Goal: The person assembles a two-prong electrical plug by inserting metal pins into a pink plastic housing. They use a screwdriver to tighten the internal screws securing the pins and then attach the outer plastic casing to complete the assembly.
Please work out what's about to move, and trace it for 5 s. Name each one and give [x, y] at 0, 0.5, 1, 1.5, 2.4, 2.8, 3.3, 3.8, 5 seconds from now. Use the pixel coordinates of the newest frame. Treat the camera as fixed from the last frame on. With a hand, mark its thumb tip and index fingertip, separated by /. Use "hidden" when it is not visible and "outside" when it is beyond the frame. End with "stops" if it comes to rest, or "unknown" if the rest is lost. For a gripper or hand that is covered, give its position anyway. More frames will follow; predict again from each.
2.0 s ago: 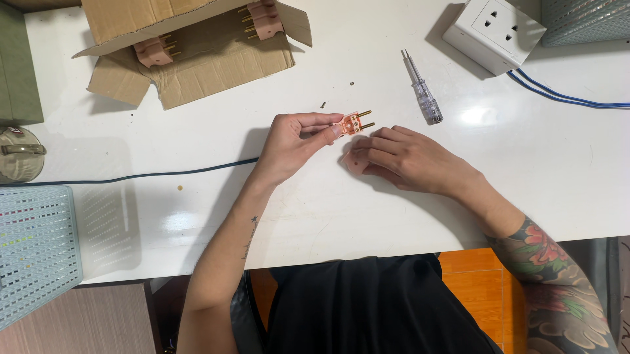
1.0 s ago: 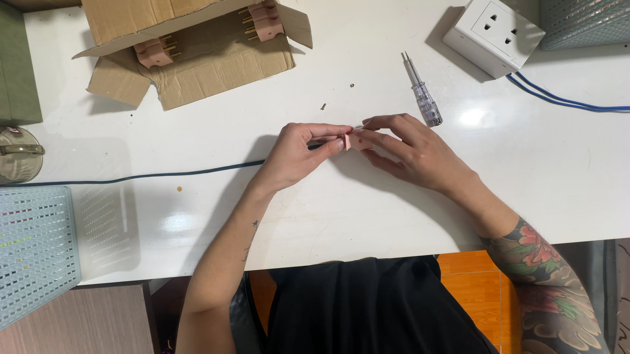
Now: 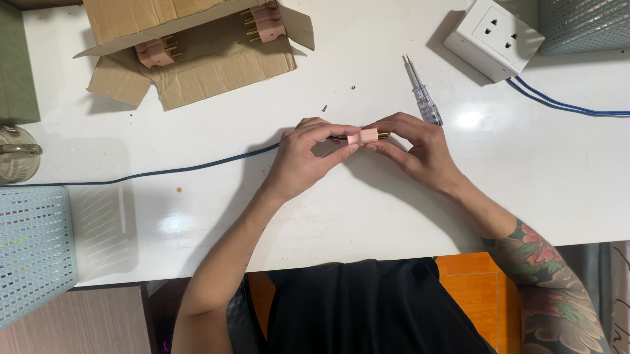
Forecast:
pink two-prong plug: [365, 136] [337, 113] [316, 99] [328, 104] [301, 91] [297, 88] [297, 91] [333, 137] [340, 145]
small metal nut: [353, 88] [353, 88] hidden hidden [302, 92] [296, 90] hidden hidden hidden
dark blue plug cable: [167, 172] [158, 172] [149, 178] [145, 179] [141, 188] [141, 187] [143, 188] [152, 176] [154, 179]
left hand: [354, 148]/[358, 131] [332, 124]/[327, 109] [314, 109]/[309, 97] [326, 117]/[319, 102] [298, 99]/[295, 82] [291, 97]/[290, 80] [294, 97]/[292, 84] [328, 134]/[327, 124] [334, 139]/[335, 135]
right hand: [369, 145]/[368, 131] [376, 92]/[373, 84] [357, 90]/[359, 85] [336, 108]/[337, 108] [328, 116]/[334, 102] [329, 109]/[333, 103] [330, 103]/[330, 101] [330, 127]/[331, 127] [347, 141]/[345, 137]

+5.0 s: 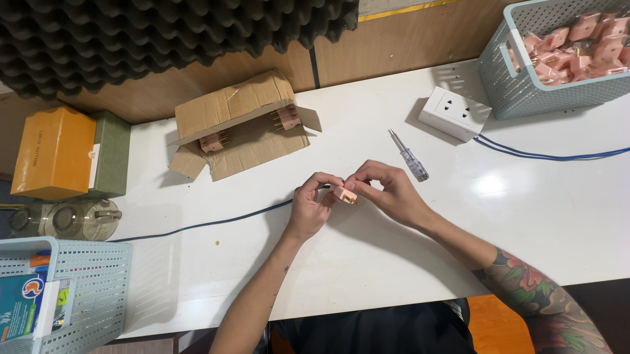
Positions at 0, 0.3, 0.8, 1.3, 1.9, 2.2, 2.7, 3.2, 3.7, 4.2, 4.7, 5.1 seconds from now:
pink two-prong plug: [345, 195] [342, 188] [344, 172] [342, 170] [359, 215] [363, 239] [365, 238] [364, 233] [365, 228] [363, 229] [362, 223] [360, 213]
clear-handled screwdriver: [409, 157] [409, 157] [409, 157] [403, 168] [421, 196] [410, 219] [406, 228] [401, 231] [412, 225] [413, 214] [413, 202] [395, 180]
small metal screw: hidden hidden [345, 175] [343, 174] [354, 216] [361, 243] [368, 242] [367, 236] hidden hidden hidden hidden
dark blue plug cable: [207, 224] [210, 222] [209, 228] [205, 228] [207, 216] [221, 211] [227, 211] [228, 211] [222, 212] [209, 222] [206, 223] [204, 226]
left hand: [340, 191]/[340, 187] [339, 186]/[347, 171] [346, 179]/[345, 168] [344, 177]/[341, 167] [335, 210]/[355, 214] [349, 234]/[360, 240] [369, 228]/[365, 243] [371, 229]/[368, 233] [371, 220]/[363, 228] [365, 220]/[359, 229] [365, 218]/[363, 222] [351, 206]/[363, 211]
right hand: [348, 187]/[347, 186] [360, 182]/[351, 192] [411, 170]/[428, 154] [410, 176]/[411, 164] [437, 196]/[434, 186] [428, 214]/[422, 205] [427, 222]/[418, 219] [423, 241]/[425, 227] [421, 232]/[441, 217] [425, 223]/[428, 202] [428, 207]/[436, 188] [406, 164]/[401, 161]

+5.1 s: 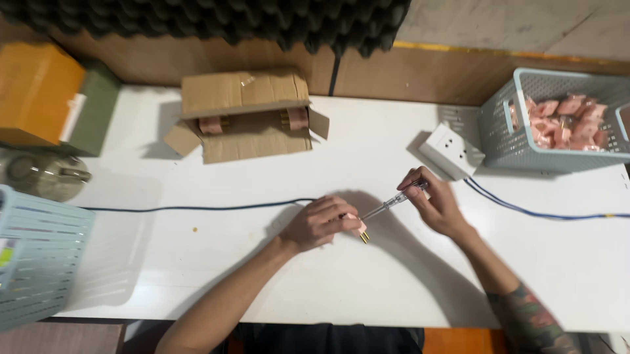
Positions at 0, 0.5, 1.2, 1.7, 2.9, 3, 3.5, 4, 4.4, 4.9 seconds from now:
pink two-prong plug: [357, 226] [362, 222] [378, 242] [370, 240] [365, 233] [365, 232] [364, 226] [360, 216] [366, 216] [367, 214]
dark blue plug cable: [197, 208] [216, 214] [251, 235] [205, 216] [207, 217] [208, 214] [210, 206] [224, 195] [230, 192] [233, 191]
left hand: [350, 217]/[360, 225] [344, 211]/[364, 222] [379, 244]/[379, 240] [372, 236]/[368, 238] [350, 218]/[367, 231] [346, 220]/[366, 229] [350, 213]/[364, 222] [353, 205]/[363, 212] stops
right hand: [408, 188]/[402, 184] [411, 187]/[405, 171] [415, 190]/[411, 167] [410, 192]/[410, 172] [409, 188]/[404, 168] [409, 187]/[403, 169] [407, 184]/[407, 169] [415, 186]/[420, 165] [413, 185]/[416, 165] [408, 191]/[416, 172]

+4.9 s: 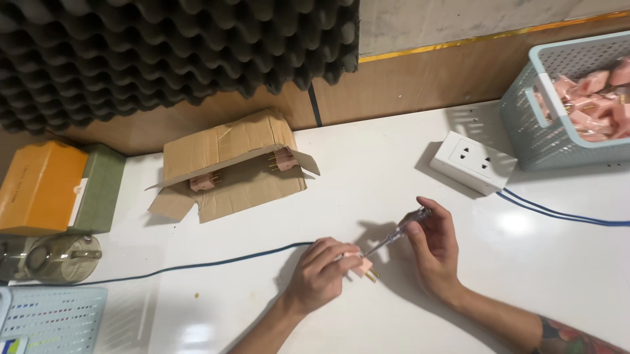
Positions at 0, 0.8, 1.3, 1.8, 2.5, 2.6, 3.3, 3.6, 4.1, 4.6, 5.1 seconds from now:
pink two-prong plug: [361, 265] [361, 269] [364, 275] [364, 277] [364, 274] [365, 274] [365, 277] [366, 278] [366, 275] stops
dark blue plug cable: [197, 265] [180, 289] [179, 283] [178, 281] [181, 279] [183, 278] [179, 279] [180, 281] [182, 277] [186, 277] [187, 274]
left hand: [343, 253]/[358, 261] [339, 257]/[360, 270] [343, 259]/[363, 273] [341, 259]/[364, 272] [346, 257]/[364, 271] [344, 256]/[363, 270] [345, 257]/[364, 272] [348, 260]/[364, 274] [344, 258]/[365, 272] stops
right hand: [413, 226]/[419, 201] [422, 227]/[430, 189] [415, 224]/[422, 190] [414, 225]/[420, 193] [421, 223]/[419, 190] [420, 221]/[417, 190] [424, 225]/[420, 197] [419, 225]/[425, 193] [426, 222]/[421, 197] stops

